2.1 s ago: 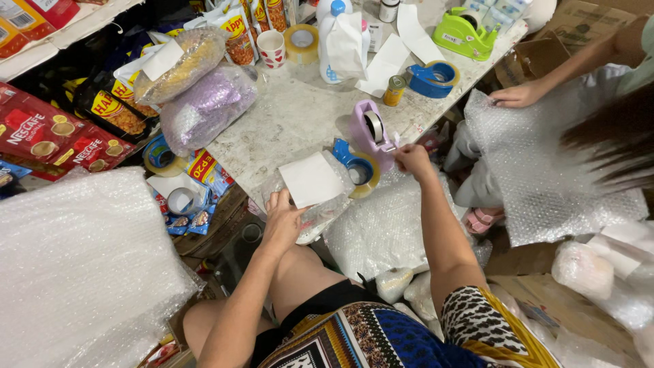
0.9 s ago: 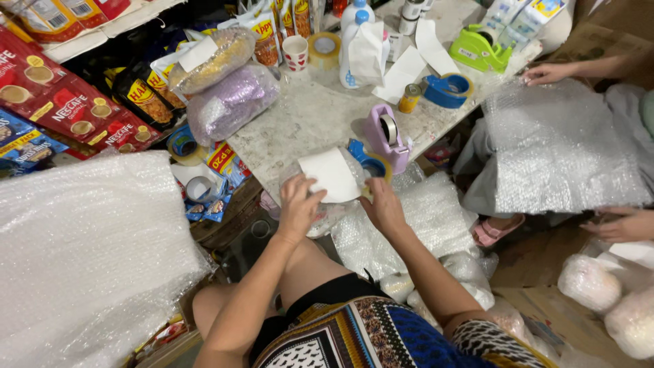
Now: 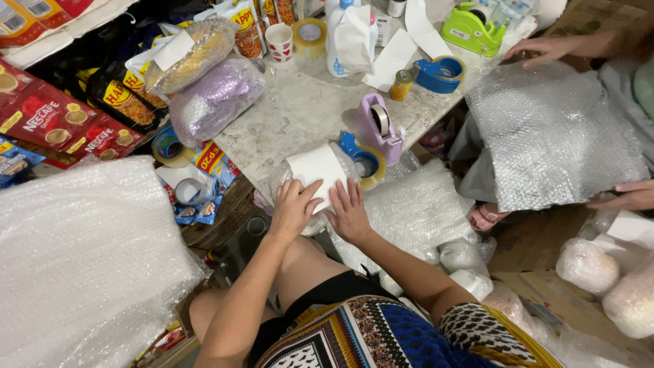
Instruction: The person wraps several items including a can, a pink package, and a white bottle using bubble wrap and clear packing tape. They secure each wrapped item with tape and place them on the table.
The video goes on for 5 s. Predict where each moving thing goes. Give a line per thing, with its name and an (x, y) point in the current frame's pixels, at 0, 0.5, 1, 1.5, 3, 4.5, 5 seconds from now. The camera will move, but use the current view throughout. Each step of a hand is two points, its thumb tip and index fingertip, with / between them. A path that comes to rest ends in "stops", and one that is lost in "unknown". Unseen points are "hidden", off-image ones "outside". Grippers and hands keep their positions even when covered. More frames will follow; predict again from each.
bubble-wrapped package with white label: (315, 187) (320, 190) (317, 187) (319, 191) (315, 194) (325, 233) (391, 265)
left hand: (321, 201)/(319, 186) (322, 206)/(326, 188) (318, 215)/(332, 188) (316, 215)/(331, 186) (303, 178)/(287, 159) (307, 263)/(285, 224) (365, 271)/(353, 237)
right hand: (327, 210)/(333, 185) (398, 134)/(400, 134) (401, 134)/(406, 139) (399, 181)/(405, 179) (311, 163)/(313, 149) (334, 206)/(336, 198) (411, 239)/(406, 233)

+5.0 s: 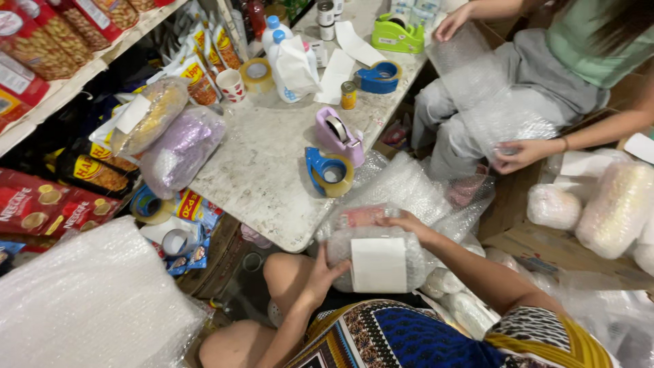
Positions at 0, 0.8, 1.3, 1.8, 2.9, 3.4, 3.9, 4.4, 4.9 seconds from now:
bubble-wrapped package with white label: (372, 251) (492, 295) (508, 305) (499, 306) hidden hidden hidden hidden hidden
large white bottle with blue cap: (284, 70) (284, 70) (284, 70) (284, 70) (264, 65) (282, 69) (249, 107) (215, 157) (215, 158)
small white bottle with pink cap: (310, 59) (310, 59) (310, 59) (310, 59) (310, 59) (310, 59) (310, 59) (310, 59) (285, 125)
long creased white paper: (297, 66) (297, 66) (297, 66) (297, 66) (278, 53) (267, 90) (255, 129) (242, 172) (235, 156)
small white paper slip: hidden hidden hidden hidden hidden hidden hidden (266, 69) (261, 95)
left hand: (347, 262)/(331, 236) (326, 275)/(330, 269) (324, 276)/(327, 271) (323, 276)/(325, 271) (288, 252)/(286, 251) (290, 246)/(288, 243) (295, 251)/(293, 248) stops
right hand: (382, 222)/(379, 220) (496, 281)/(530, 270) (538, 289)/(571, 305) (508, 239)/(534, 233) (261, 86)/(258, 72) (270, 46)/(267, 27) (234, 83)/(225, 70) (204, 138)/(193, 125) (271, 102)/(269, 93)

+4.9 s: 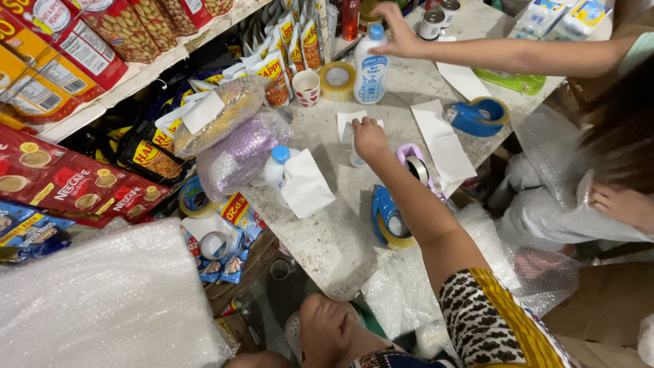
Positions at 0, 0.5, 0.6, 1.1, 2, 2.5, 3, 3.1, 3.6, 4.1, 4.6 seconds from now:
small white bottle with pink cap: (359, 151) (369, 176) (369, 225) (348, 340) (313, 247) stops
long creased white paper: (306, 184) (306, 184) (306, 184) (306, 184) (306, 184) (306, 184) (306, 184) (306, 184) (306, 184) (306, 184) (325, 195)
small white paper slip: (349, 126) (369, 151) (377, 197) (381, 357) (389, 301) (370, 284) (392, 282) (394, 285) (390, 284) (381, 281) (381, 281)
left hand: (348, 317)/(346, 316) (348, 319)/(346, 314) (348, 316)/(337, 303) (365, 363)/(352, 313) (328, 261)/(306, 231) (341, 316)/(334, 301) (339, 317)/(335, 308) (339, 316)/(336, 308) (345, 330)/(341, 322) (342, 332)/(339, 326) (311, 298)/(306, 282)
right hand: (355, 131)/(355, 121) (361, 182)/(373, 174) (358, 229)/(373, 222) (362, 328)/(349, 297) (391, 285)/(399, 285) (382, 274)/(382, 258) (367, 281)/(357, 266) (369, 289)/(356, 268) (354, 280)/(341, 258) (338, 211)/(345, 201) (339, 177)/(344, 176)

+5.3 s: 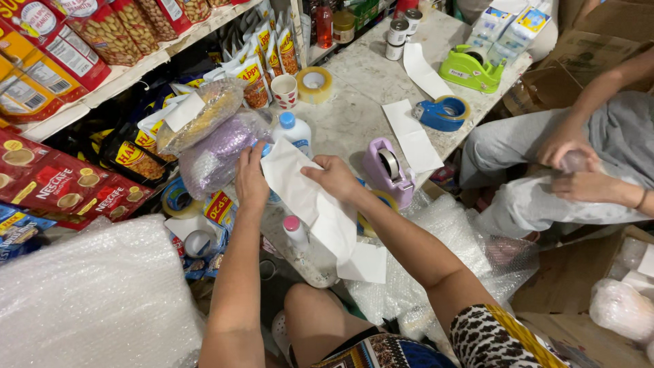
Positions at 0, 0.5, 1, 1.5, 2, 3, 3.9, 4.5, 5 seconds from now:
long creased white paper: (312, 199) (344, 223) (377, 214) (380, 245) outside outside (594, 174) (297, 181) (299, 181)
left hand: (266, 163)/(262, 141) (274, 170)/(271, 144) (276, 178)/(273, 162) (364, 276)/(364, 271) (341, 322)/(344, 317) (340, 282)/(323, 237) (352, 327)/(354, 315) (242, 226)/(237, 210) (253, 168)/(244, 152)
right hand: (303, 171)/(306, 175) (340, 197)/(344, 197) (400, 239)/(403, 234) (401, 241)/(397, 233) outside (649, 209)/(643, 216) (587, 200)/(585, 213) (307, 158)/(303, 160) (308, 163)/(306, 165)

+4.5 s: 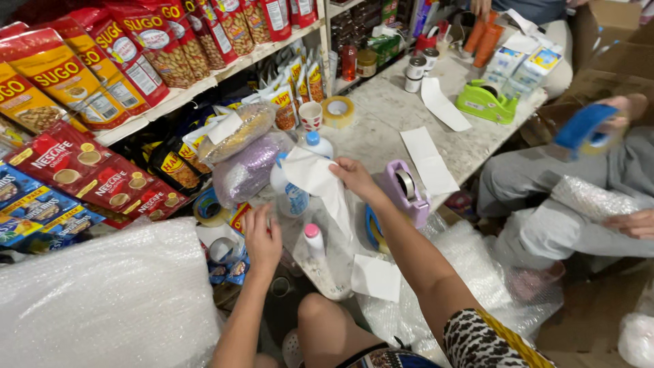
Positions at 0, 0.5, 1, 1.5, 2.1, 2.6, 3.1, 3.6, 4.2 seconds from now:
long creased white paper: (322, 189) (323, 190) (316, 187) (305, 187) stops
clear bubble wrap sheet: (112, 302) (112, 302) (112, 302) (112, 302) outside outside outside outside (54, 345)
left hand: (275, 220)/(271, 205) (286, 173)/(280, 159) (293, 179)/(266, 155) (325, 347)/(312, 327) (199, 304)/(192, 301) (173, 313)/(174, 315) (198, 311)/(191, 309) (170, 314)/(169, 318) outside/(7, 363)
right hand: (332, 167)/(329, 170) (333, 174)/(331, 176) (330, 183)/(332, 176) (323, 325)/(320, 295) (289, 358)/(287, 323) (289, 354)/(286, 324) (288, 352)/(285, 323) (286, 354)/(282, 323) (213, 338)/(188, 339)

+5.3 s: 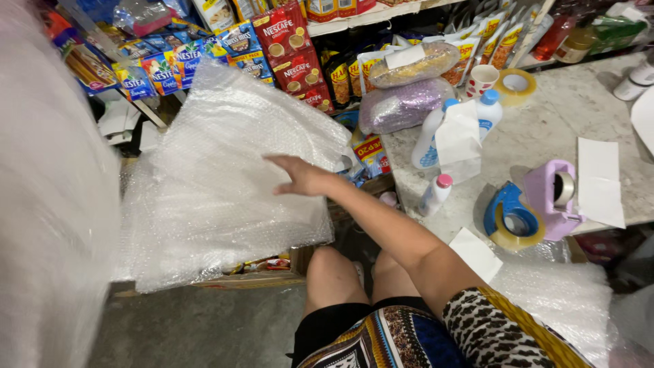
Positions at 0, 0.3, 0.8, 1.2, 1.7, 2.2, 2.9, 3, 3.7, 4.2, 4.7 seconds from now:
small white bottle with pink cap: (435, 194) (435, 194) (435, 194) (435, 194) (435, 194) (435, 194) (435, 194) (435, 194) (444, 182) (410, 243) (411, 252)
clear bubble wrap sheet: (51, 204) (179, 162) (369, 193) (455, 264) (437, 281) (424, 251) (435, 255) (437, 252) (421, 252) (428, 253) (437, 255)
left hand: (65, 176)/(38, 168) (90, 213)/(77, 176) (287, 234)/(268, 166) (336, 275)/(313, 218) (365, 292)/(369, 286) (366, 263)/(358, 257) (372, 253)/(359, 244) (379, 254)/(366, 238) (375, 254)/(365, 248) (382, 255)/(375, 238) (386, 250)/(376, 230)
right hand: (279, 196)/(267, 157) (310, 176)/(301, 123) (472, 153)/(472, 123) (549, 288)/(533, 277) (495, 291)/(486, 290) (488, 273)/(488, 279) (485, 275)/(495, 278) (483, 273)/(498, 265) (430, 200)/(459, 181) (410, 236)/(407, 231) (410, 248)/(414, 250)

